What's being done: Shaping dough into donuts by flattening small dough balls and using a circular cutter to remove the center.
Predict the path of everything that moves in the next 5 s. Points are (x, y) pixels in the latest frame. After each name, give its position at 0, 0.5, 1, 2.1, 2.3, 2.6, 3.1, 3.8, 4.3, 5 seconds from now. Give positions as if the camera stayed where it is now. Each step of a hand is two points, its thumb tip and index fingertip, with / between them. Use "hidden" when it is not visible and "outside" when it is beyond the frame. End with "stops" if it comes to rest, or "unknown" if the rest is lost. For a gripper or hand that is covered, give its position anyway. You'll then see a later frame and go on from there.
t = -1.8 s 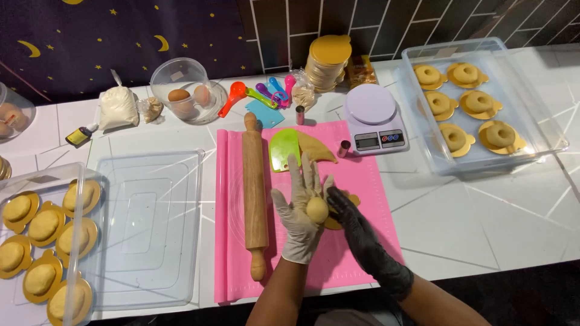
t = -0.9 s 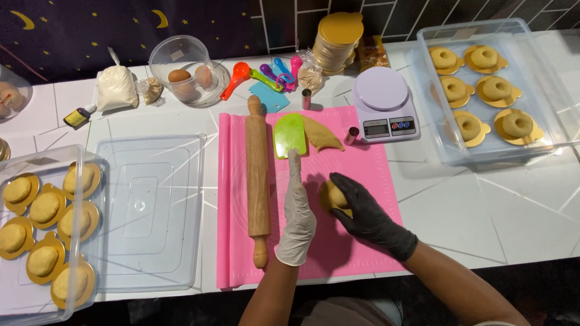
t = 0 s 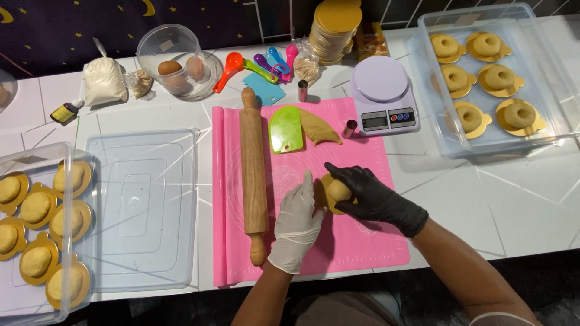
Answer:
left hand: (323, 211)/(306, 173) (321, 211)/(304, 173) (317, 207)/(306, 174) (310, 203)/(305, 177) (311, 203)/(306, 177) (311, 203)/(307, 177) (308, 206)/(307, 176) (327, 210)/(311, 181) stops
right hand: (336, 205)/(327, 166) (335, 208)/(326, 172) (339, 214)/(332, 171) (342, 224)/(339, 175) (339, 229)/(333, 183) (331, 238)/(324, 190) (337, 233)/(332, 185) (336, 230)/(330, 184) (334, 234)/(328, 190) (336, 238)/(329, 189)

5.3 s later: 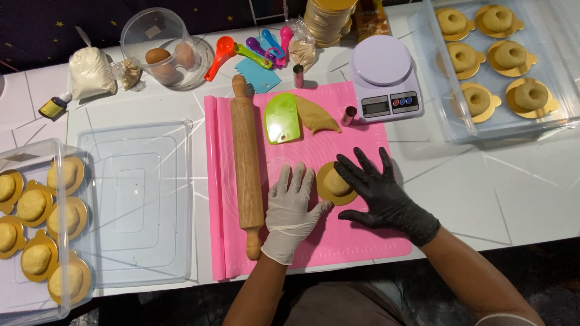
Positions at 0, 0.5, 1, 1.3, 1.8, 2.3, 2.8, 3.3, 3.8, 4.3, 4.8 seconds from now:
right hand: (335, 220)/(332, 165) (335, 228)/(326, 183) (369, 194)/(339, 137) (361, 198)/(329, 142) (362, 191)/(332, 137) (372, 192)/(344, 140) (373, 186)/(346, 132) (370, 193)/(345, 138) (346, 220)/(336, 160) (335, 222)/(340, 169) (333, 219)/(334, 170)

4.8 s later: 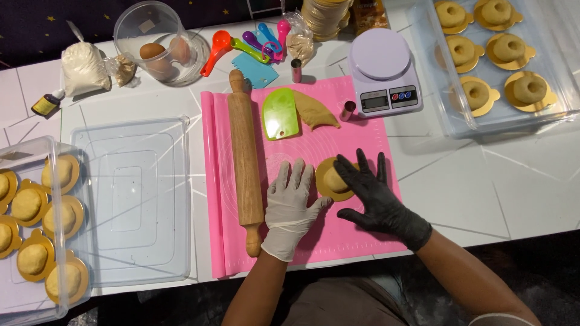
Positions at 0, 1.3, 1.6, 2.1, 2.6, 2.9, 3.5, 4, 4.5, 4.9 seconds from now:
right hand: (332, 215)/(333, 166) (334, 221)/(333, 171) (338, 215)/(332, 169) (329, 223)/(324, 177) (331, 216)/(324, 179) (331, 218)/(326, 177) (330, 219)/(325, 174) (328, 220)/(325, 175) (332, 214)/(325, 174) (333, 209)/(330, 169)

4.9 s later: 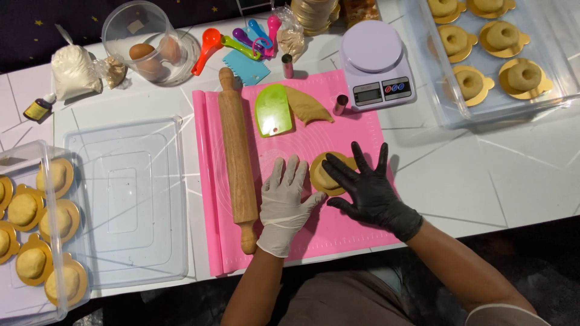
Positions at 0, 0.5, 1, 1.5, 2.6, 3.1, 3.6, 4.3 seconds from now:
right hand: (328, 204)/(323, 164) (326, 211)/(320, 172) (321, 215)/(314, 178) (327, 201)/(321, 163) (330, 201)/(322, 166) (323, 215)/(321, 169) (319, 202)/(315, 161) (336, 197)/(327, 161)

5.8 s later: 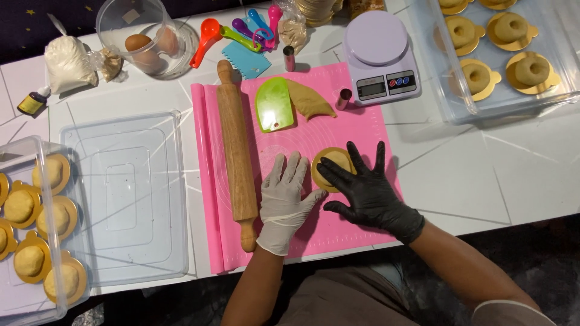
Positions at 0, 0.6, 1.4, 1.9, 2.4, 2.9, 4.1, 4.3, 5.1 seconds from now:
right hand: (325, 208)/(319, 166) (326, 204)/(319, 163) (392, 166)/(345, 124) (362, 159)/(324, 120) (362, 154)/(328, 113) (374, 155)/(338, 119) (359, 198)/(340, 134) (365, 193)/(343, 128) (344, 191)/(331, 133)

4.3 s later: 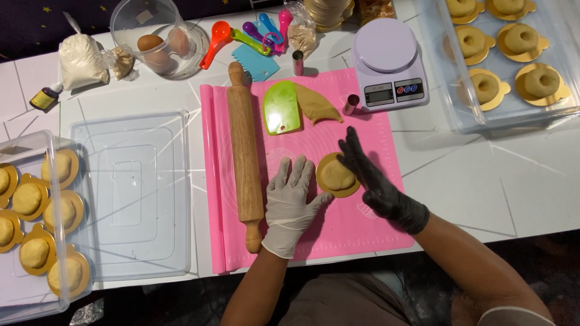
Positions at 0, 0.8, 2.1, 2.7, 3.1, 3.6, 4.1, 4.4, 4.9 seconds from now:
left hand: (332, 198)/(310, 162) (332, 198)/(310, 162) (311, 186)/(312, 161) (311, 186)/(312, 163) (314, 187)/(312, 162) (313, 186)/(312, 163) (312, 186)/(312, 162) (311, 187)/(311, 162) (307, 186)/(310, 162)
right hand: (368, 201)/(349, 135) (347, 198)/(337, 139) (329, 189)/(338, 136) (342, 182)/(358, 126) (336, 186)/(348, 127) (343, 192)/(336, 156) (340, 204)/(326, 170) (340, 199)/(332, 161) (331, 211)/(323, 174)

